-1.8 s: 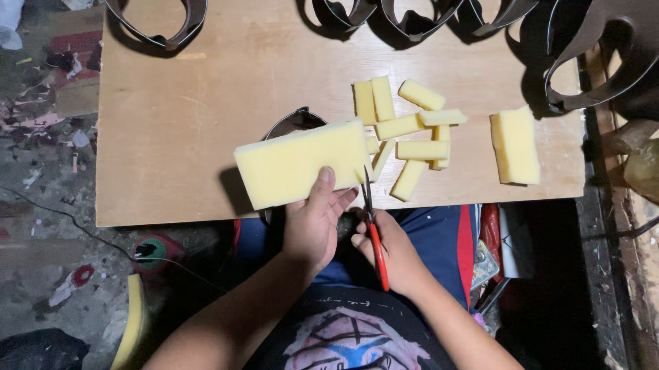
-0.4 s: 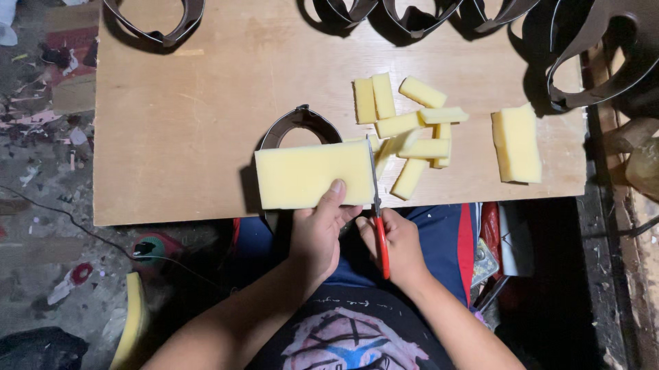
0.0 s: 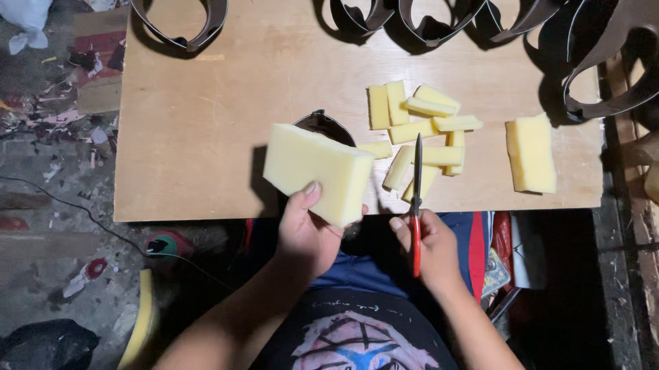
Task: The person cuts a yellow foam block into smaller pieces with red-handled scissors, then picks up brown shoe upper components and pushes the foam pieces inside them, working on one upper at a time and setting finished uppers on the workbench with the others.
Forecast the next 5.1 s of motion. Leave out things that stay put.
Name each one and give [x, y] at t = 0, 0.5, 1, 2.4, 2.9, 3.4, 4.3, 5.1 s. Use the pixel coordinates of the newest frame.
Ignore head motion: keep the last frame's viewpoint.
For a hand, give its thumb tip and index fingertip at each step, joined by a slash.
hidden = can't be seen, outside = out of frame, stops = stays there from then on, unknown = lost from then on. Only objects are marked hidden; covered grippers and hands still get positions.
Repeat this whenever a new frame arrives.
large yellow foam block: [317, 173] [171, 148] [108, 141] stops
red-handled scissors: [416, 206] [477, 177] [455, 149] [451, 155] stops
brown shoe upper: [323, 127] [323, 127] [221, 179] outside stops
brown shoe upper: hidden hidden hidden outside outside outside [191, 131] [121, 247]
left hand: [310, 187]/[334, 173] [160, 154]/[169, 154] [89, 219]/[87, 179] outside unknown
right hand: [396, 222]/[405, 228] [457, 198]/[478, 203] [412, 173]/[439, 164] unknown

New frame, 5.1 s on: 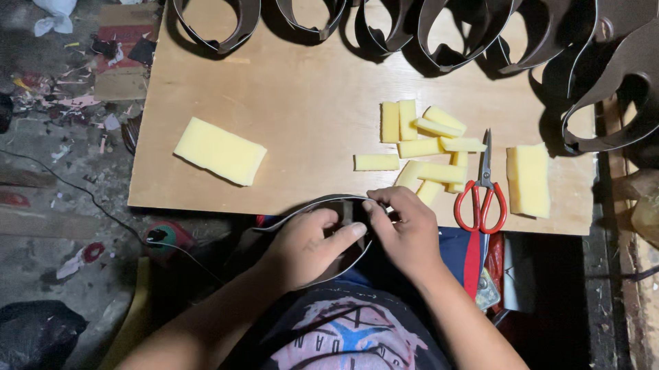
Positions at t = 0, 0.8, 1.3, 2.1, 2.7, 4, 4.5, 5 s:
brown shoe upper: [314, 231] [354, 181] [308, 231] [297, 204] [296, 204] [301, 222] [320, 214] [320, 218]
small yellow foam strip: [420, 147] [420, 147] [420, 147] [410, 153] [350, 190] [344, 205] [358, 200] [345, 200]
left hand: [354, 234]/[346, 240] [253, 184]/[266, 176] [371, 214]/[360, 193] [344, 189]/[343, 163] [338, 178]/[337, 155] [341, 190]/[346, 176] [345, 199]/[349, 182] [352, 214]/[357, 200]
right hand: [371, 206]/[374, 198] [402, 192]/[403, 186] [372, 210]/[380, 191] [426, 165]/[418, 140] [353, 189]/[364, 186] [344, 195]/[350, 184] [353, 200]/[349, 193] [352, 212]/[355, 200]

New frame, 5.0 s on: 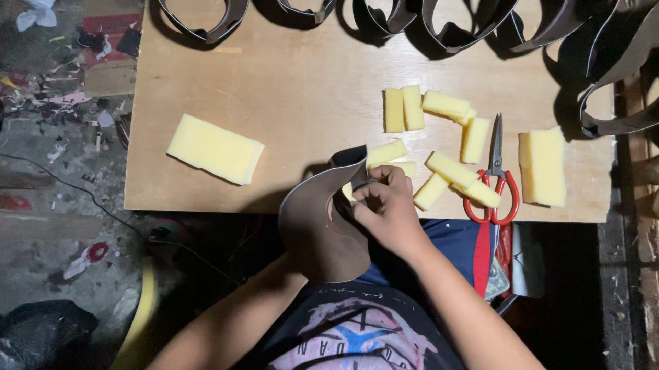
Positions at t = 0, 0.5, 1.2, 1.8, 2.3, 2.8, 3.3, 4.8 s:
brown shoe upper: [324, 218] [313, 227] [315, 238] [314, 238] [319, 241] [392, 210] [406, 208] [428, 247]
left hand: [358, 214]/[363, 199] [356, 209]/[362, 195] [342, 200]/[355, 196] [359, 220]/[368, 203] [357, 233]/[362, 217] [356, 183]/[369, 181] [393, 197]/[399, 203] [385, 184]/[398, 170]
right hand: [358, 208]/[360, 197] [346, 209]/[355, 194] [349, 205]/[359, 203] [347, 216]/[353, 199] [356, 202]/[370, 204] [382, 195]/[395, 187] [430, 195]/[427, 195] [387, 225]/[387, 204]

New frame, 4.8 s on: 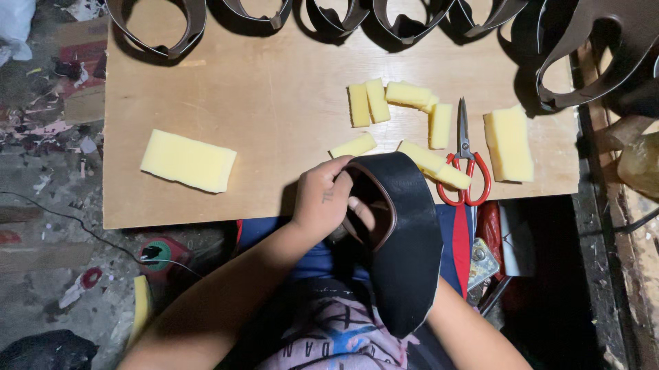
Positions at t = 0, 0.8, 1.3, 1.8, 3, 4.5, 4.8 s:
brown shoe upper: [396, 231] [278, 221] [349, 231] [303, 222] [407, 119] [398, 142] [392, 140]
left hand: [348, 173]/[359, 158] [326, 161]/[343, 162] [341, 165]/[351, 156] [327, 166]/[336, 161] [372, 228]/[362, 185] [340, 181]/[324, 167] [330, 177]/[312, 164]
right hand: [356, 214]/[354, 193] [330, 228]/[339, 203] [338, 224]/[340, 202] [347, 198]/[361, 210] [377, 168]/[377, 167] [358, 185]/[360, 176] [360, 185]/[356, 171]

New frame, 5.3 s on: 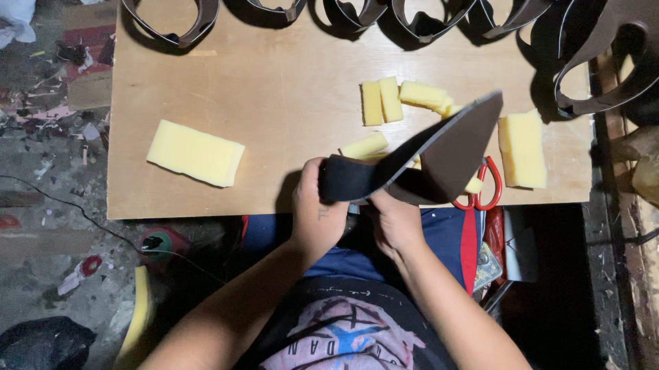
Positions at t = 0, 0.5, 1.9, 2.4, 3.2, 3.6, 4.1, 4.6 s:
red-handled scissors: [486, 173] [486, 173] [486, 173] [486, 173] [486, 173] [473, 157] [483, 161] [442, 211]
brown shoe upper: [417, 159] [413, 163] [335, 256] [335, 264] [320, 232] [310, 182] [323, 156] [347, 173]
left hand: [348, 181]/[332, 160] [345, 184]/[342, 162] [334, 201]/[350, 192] [337, 198]/[333, 186] [337, 189]/[335, 178] [317, 168]/[321, 158] [300, 153]/[310, 148] [316, 116]/[317, 111]
right hand: [371, 187]/[370, 175] [374, 177]/[371, 172] [353, 203]/[357, 195] [354, 206]/[364, 196] [375, 208]/[378, 197] [478, 193]/[498, 175] [489, 188]/[493, 190] [430, 229]/[433, 231]

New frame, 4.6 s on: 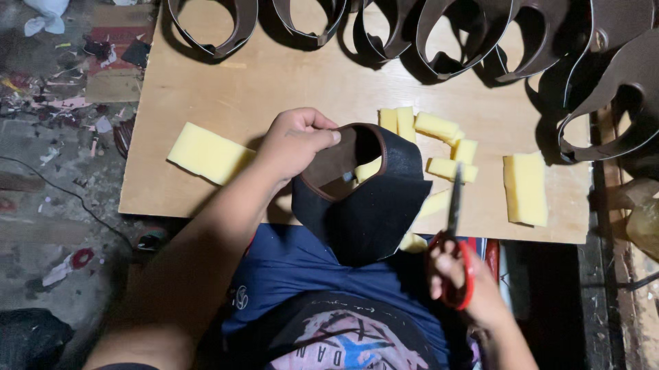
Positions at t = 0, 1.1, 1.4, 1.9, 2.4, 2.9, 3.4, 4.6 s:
red-handled scissors: [452, 238] [408, 256] [406, 254] [403, 253] [401, 254] [497, 189] [488, 185] [488, 185]
brown shoe upper: [360, 193] [388, 186] [386, 185] [385, 191] [382, 191] [367, 176] [337, 278] [328, 284]
left hand: [338, 137]/[338, 132] [374, 137]/[374, 132] [372, 134]/[370, 131] [372, 138]/[371, 134] [371, 139]/[371, 135] [351, 177]/[349, 150] [343, 210]/[342, 214] [337, 220]/[339, 215]
right hand: [434, 254]/[435, 257] [411, 277]/[382, 260] [406, 275]/[381, 260] [396, 265]/[383, 265] [393, 268]/[386, 267] [482, 210]/[505, 212] [377, 238]/[381, 217] [354, 232]/[355, 221]

